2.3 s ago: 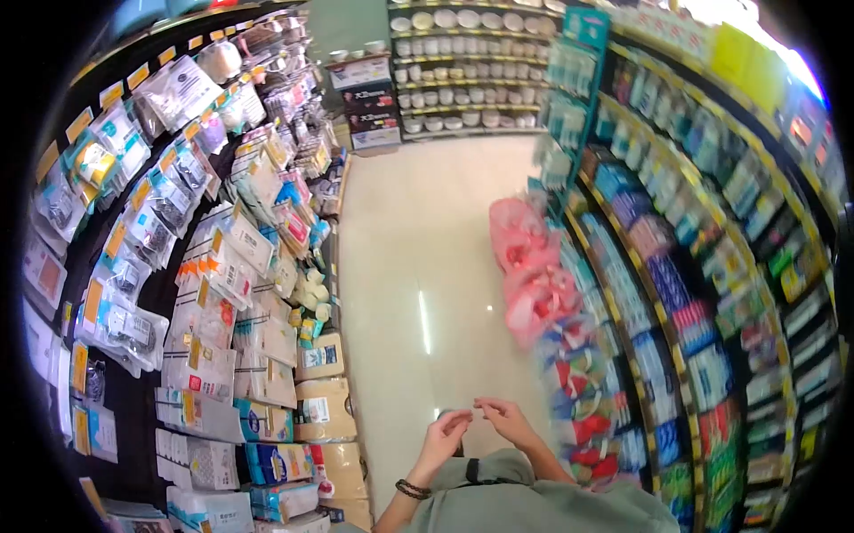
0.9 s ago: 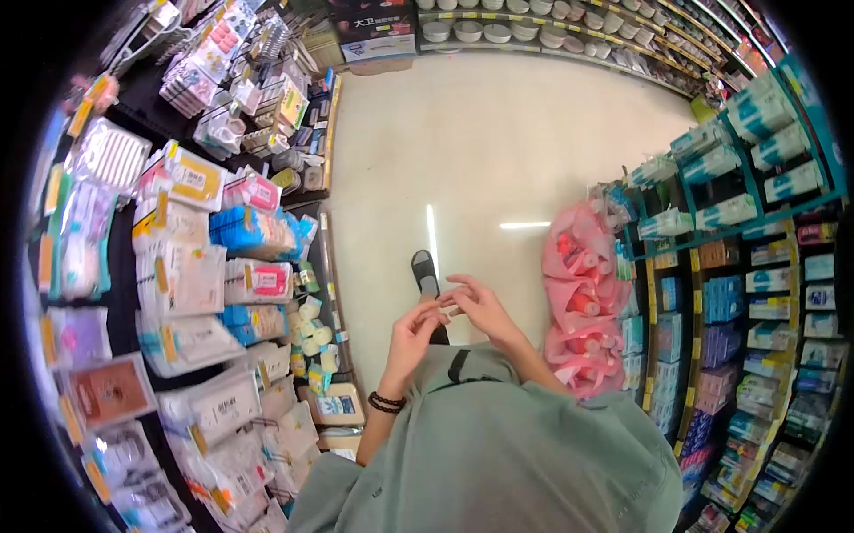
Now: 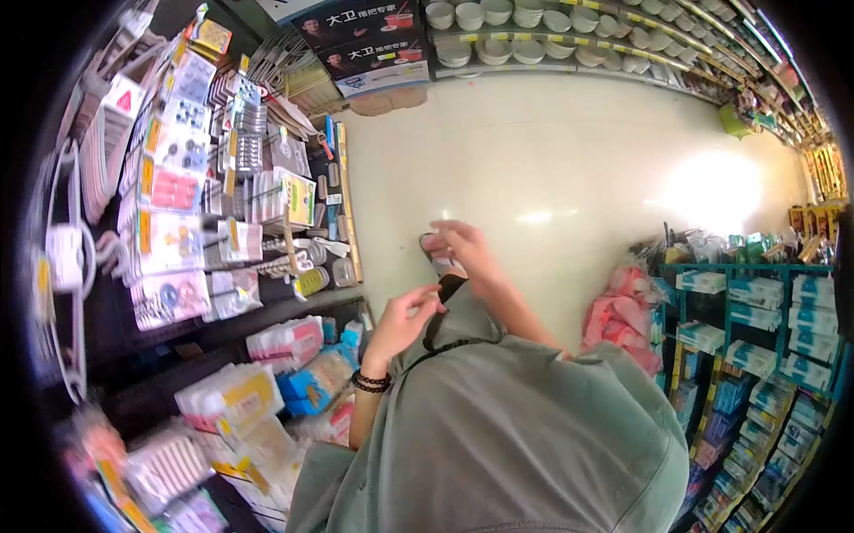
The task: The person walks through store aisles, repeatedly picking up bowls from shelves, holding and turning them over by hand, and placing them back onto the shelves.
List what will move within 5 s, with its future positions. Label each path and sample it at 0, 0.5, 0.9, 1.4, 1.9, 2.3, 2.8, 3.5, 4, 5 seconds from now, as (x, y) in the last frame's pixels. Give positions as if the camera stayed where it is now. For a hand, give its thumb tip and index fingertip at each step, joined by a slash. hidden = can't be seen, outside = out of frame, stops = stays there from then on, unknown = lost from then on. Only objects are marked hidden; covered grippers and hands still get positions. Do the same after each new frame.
pale green ribbed bowl: outside outside outside outside outside outside outside (292, 59) (305, 191) (473, 484)
left hand: (435, 303)/(439, 291) (359, 101)/(364, 96) (340, 8)/(342, 7) outside outside outside outside (297, 46)/(278, 61) (321, 182)/(315, 208) (470, 504)/(493, 524)
right hand: (443, 231)/(430, 227) (377, 87)/(370, 92) (360, 3)/(355, 9) outside outside outside outside (295, 12)/(252, 32) (252, 181)/(243, 203) (459, 516)/(464, 513)

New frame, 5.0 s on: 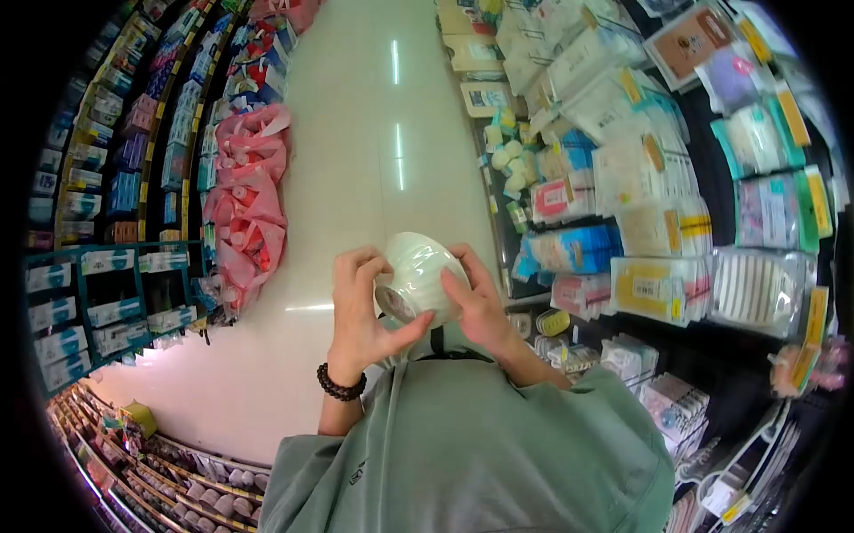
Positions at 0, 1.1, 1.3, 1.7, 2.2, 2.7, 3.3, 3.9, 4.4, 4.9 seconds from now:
pale green ribbed bowl: (419, 280) outside outside outside outside outside outside outside outside outside
left hand: (427, 308)/(393, 261) outside outside outside outside outside outside outside outside outside
right hand: (443, 268)/(436, 259) outside outside outside outside outside outside outside outside outside

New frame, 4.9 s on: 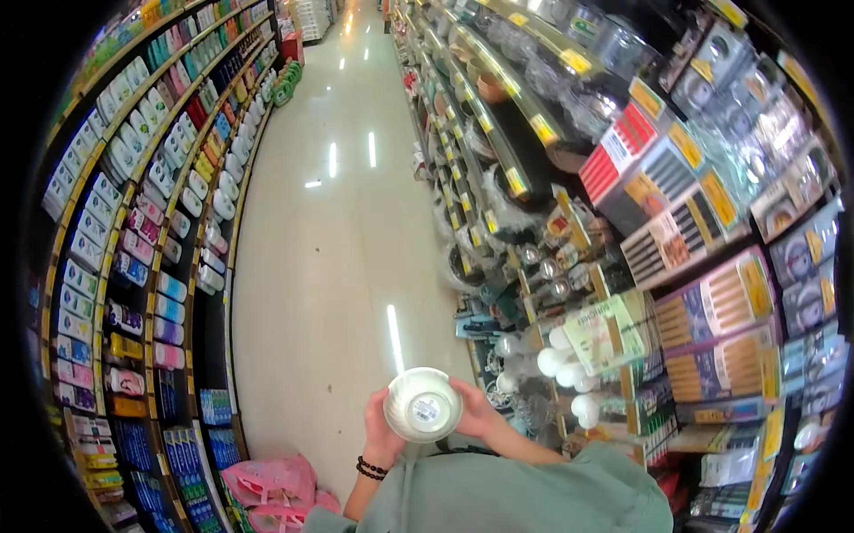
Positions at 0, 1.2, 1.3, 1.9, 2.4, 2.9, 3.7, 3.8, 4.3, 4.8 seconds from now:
pale green ribbed bowl: (423, 405) (385, 145) (397, 133) (444, 74) (466, 66) (478, 68) (478, 68) (478, 68) (478, 68) hidden
left hand: (385, 393)/(411, 383) (365, 118)/(382, 126) (383, 104)/(394, 112) (428, 57)/(434, 55) (454, 52)/(462, 50) (460, 59)/(468, 56) (431, 130)/(435, 132) (432, 143)/(435, 146) (377, 235)/(376, 243) (378, 390)/(376, 393)
right hand: (450, 383)/(425, 385) (416, 127)/(403, 122) (425, 119)/(412, 116) (451, 67)/(449, 68) (462, 57)/(477, 60) (457, 69)/(471, 71) (436, 129)/(439, 129) (434, 148)/(438, 147) (387, 267)/(391, 262) (366, 415)/(372, 412)

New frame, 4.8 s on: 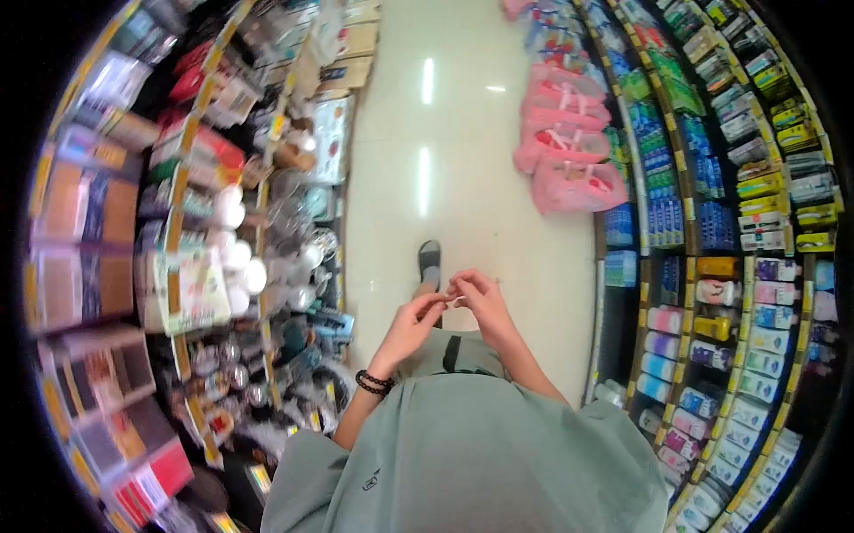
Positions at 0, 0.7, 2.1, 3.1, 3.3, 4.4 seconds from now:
left hand: (439, 308)/(443, 302) (483, 62)/(487, 57) outside outside outside outside
right hand: (461, 281)/(453, 282) (493, 54)/(486, 53) outside outside outside outside

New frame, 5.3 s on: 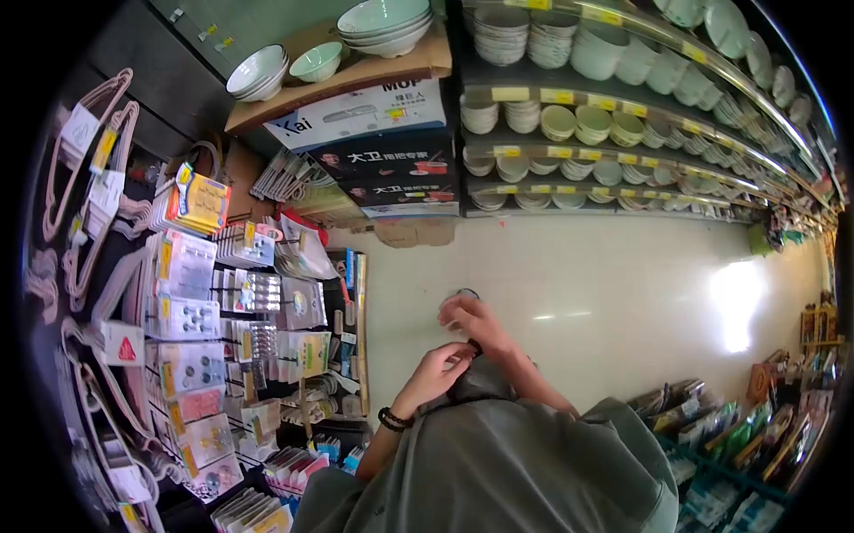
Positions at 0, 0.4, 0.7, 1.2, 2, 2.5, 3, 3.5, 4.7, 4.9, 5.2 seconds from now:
pale green ribbed bowl: (316, 61) (316, 61) (316, 61) (316, 67) (290, 207) (332, 377) (380, 488) outside outside outside outside
left hand: (465, 356)/(471, 349) (383, 177)/(387, 173) (342, 106)/(339, 96) (307, 82)/(305, 73) (277, 246)/(275, 232) (316, 423)/(314, 413) (400, 531)/(399, 531) outside outside outside outside
right hand: (453, 309)/(444, 310) (415, 173)/(402, 172) (380, 121)/(365, 123) (324, 86)/(316, 88) (291, 169)/(264, 171) (302, 358)/(318, 382) (348, 497)/(373, 506) outside outside outside outside

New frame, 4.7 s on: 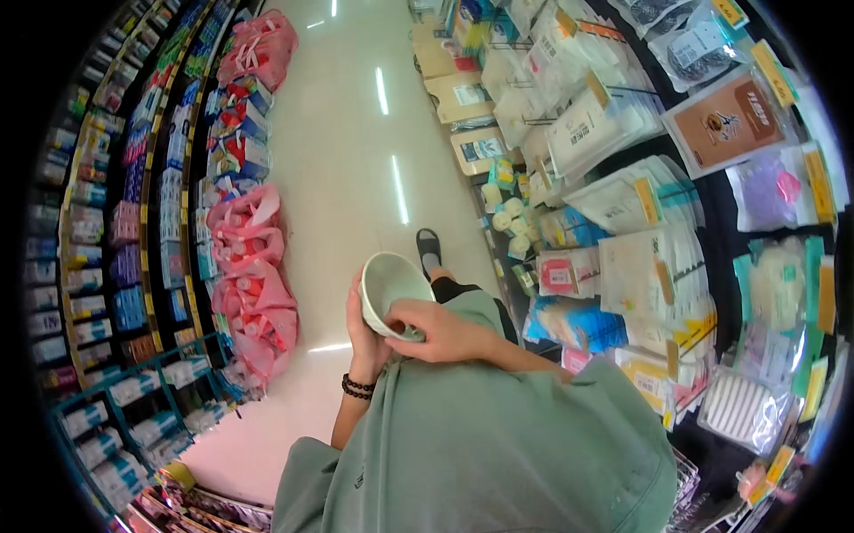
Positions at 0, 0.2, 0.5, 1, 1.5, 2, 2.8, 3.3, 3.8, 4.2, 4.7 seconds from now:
pale green ribbed bowl: (396, 294) (392, 198) (393, 124) (366, 41) outside outside outside outside outside outside outside
left hand: (349, 290)/(372, 273) (330, 187)/(356, 176) (340, 107)/(372, 109) (324, 46)/(356, 44) outside outside outside outside outside outside outside
right hand: (396, 344)/(392, 326) (407, 171)/(398, 186) (416, 84)/(392, 99) (396, 29)/(372, 41) outside outside outside outside outside outside outside

